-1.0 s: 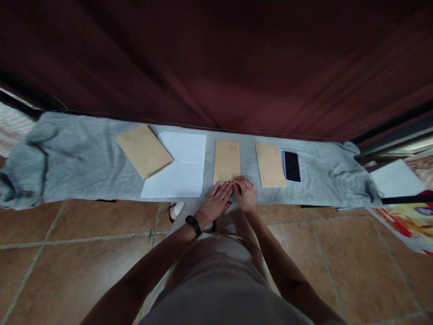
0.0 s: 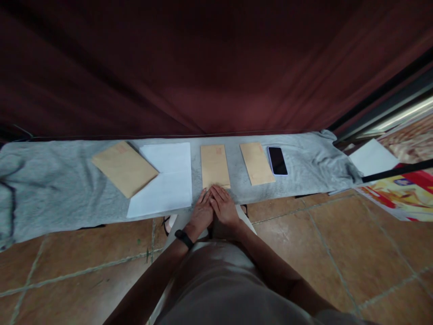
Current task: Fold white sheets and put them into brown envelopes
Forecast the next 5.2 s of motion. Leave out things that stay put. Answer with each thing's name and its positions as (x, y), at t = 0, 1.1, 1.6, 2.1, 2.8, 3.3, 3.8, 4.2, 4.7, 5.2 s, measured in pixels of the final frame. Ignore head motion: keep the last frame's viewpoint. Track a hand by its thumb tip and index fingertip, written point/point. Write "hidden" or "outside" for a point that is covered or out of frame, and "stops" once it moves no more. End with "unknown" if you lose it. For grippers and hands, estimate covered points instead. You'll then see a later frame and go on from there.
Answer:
left hand: (214, 206)/(219, 193) (217, 205)/(212, 190) (218, 202)/(220, 188) (213, 203)/(211, 189) (215, 201)/(215, 188) (210, 198)/(207, 188) (222, 200)/(224, 187) (223, 203)/(222, 192) stops
right hand: (211, 201)/(209, 189) (224, 200)/(224, 188) (219, 198)/(218, 187) (225, 199)/(224, 186) (220, 199)/(220, 186) (226, 198)/(227, 186) (227, 197)/(225, 186) (216, 190)/(210, 181) (220, 157)/(216, 151) (210, 184)/(202, 178)

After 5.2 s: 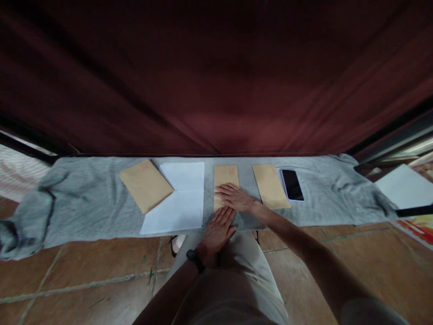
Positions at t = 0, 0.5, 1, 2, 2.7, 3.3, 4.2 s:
brown envelope: (227, 187) (227, 188) (227, 188) (242, 179) (232, 190) stops
left hand: (235, 228)/(236, 213) (229, 221)/(230, 210) (220, 210)/(219, 203) (232, 206)/(228, 201) (228, 211)/(226, 204) (220, 211)/(220, 201) (233, 233)/(230, 213)
right hand: (222, 204)/(215, 198) (230, 186)/(227, 177) (230, 226)/(225, 212) (249, 201)/(247, 204) (240, 210)/(244, 213) (238, 221)/(235, 210) (242, 224)/(240, 209)

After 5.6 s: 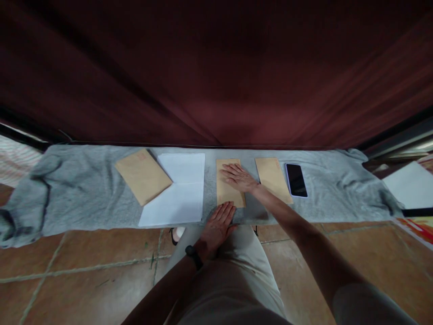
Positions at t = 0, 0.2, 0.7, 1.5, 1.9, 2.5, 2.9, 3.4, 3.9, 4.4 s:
left hand: (235, 227)/(236, 208) (235, 227)/(236, 209) (236, 226)/(236, 210) (234, 227)/(237, 209) (235, 227)/(237, 209) (233, 224)/(236, 208) (234, 225)/(237, 208) (229, 212)/(226, 197) (236, 207)/(233, 203) (238, 202)/(238, 201)
right hand: (227, 180)/(221, 173) (228, 172)/(224, 165) (225, 205)/(216, 198) (225, 175)/(220, 168) (229, 168)/(225, 161) (244, 202)/(243, 197) (242, 204)/(245, 205) (247, 202)/(250, 203) (248, 207)/(249, 207) (245, 211)/(239, 199)

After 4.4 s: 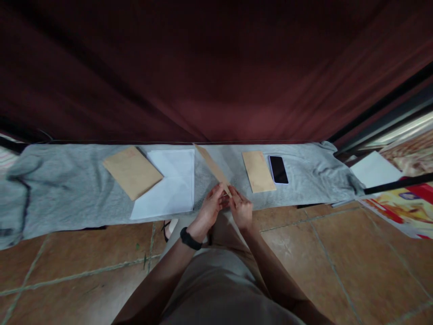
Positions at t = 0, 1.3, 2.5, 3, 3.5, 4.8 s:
brown envelope: (214, 169) (216, 177) (217, 175) (216, 178) (218, 175) (218, 175)
left hand: (225, 186)/(226, 188) (221, 196)/(214, 191) (218, 198)/(214, 192) (218, 198)/(214, 196) (212, 195)/(209, 189) (222, 217)/(217, 198)
right hand: (232, 197)/(227, 187) (232, 206)/(230, 194) (230, 195)/(236, 184) (235, 194)/(238, 182) (219, 209)/(217, 196) (233, 204)/(232, 192)

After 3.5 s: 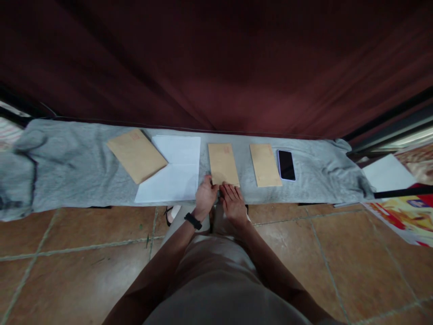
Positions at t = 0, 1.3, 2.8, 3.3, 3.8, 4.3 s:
brown envelope: (223, 165) (223, 165) (223, 166) (227, 164) (243, 161) (255, 166)
left hand: (216, 186)/(212, 180) (224, 207)/(221, 189) (216, 190)/(215, 180) (226, 185)/(225, 178) (233, 184)/(230, 181) (250, 185)/(248, 179)
right hand: (222, 200)/(220, 187) (236, 196)/(236, 185) (233, 196)/(234, 184) (234, 193)/(235, 179) (249, 184)/(247, 187) (266, 185)/(265, 190)

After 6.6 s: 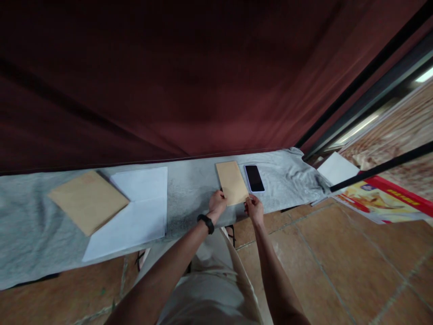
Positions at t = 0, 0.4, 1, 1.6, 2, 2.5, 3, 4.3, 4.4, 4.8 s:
white paper sheet: (132, 209) (132, 209) (132, 209) (132, 209) (132, 209) (132, 209) (132, 209) (163, 210) (170, 207) (196, 202)
left hand: (227, 200)/(227, 197) (228, 198)/(229, 196) (229, 198)/(228, 192) (227, 205)/(229, 195) (177, 221)/(178, 209) (161, 235)/(153, 221) (163, 237)/(154, 222) (192, 236)/(197, 229) (195, 237)/(198, 230) (174, 226)/(175, 218)
right hand: (247, 198)/(246, 196) (249, 198)/(248, 196) (249, 198)/(249, 196) (251, 199)/(254, 196) (227, 210)/(225, 205) (190, 221)/(183, 217) (183, 222)/(174, 221) (191, 213)/(189, 214) (196, 213)/(194, 213) (217, 208)/(217, 208)

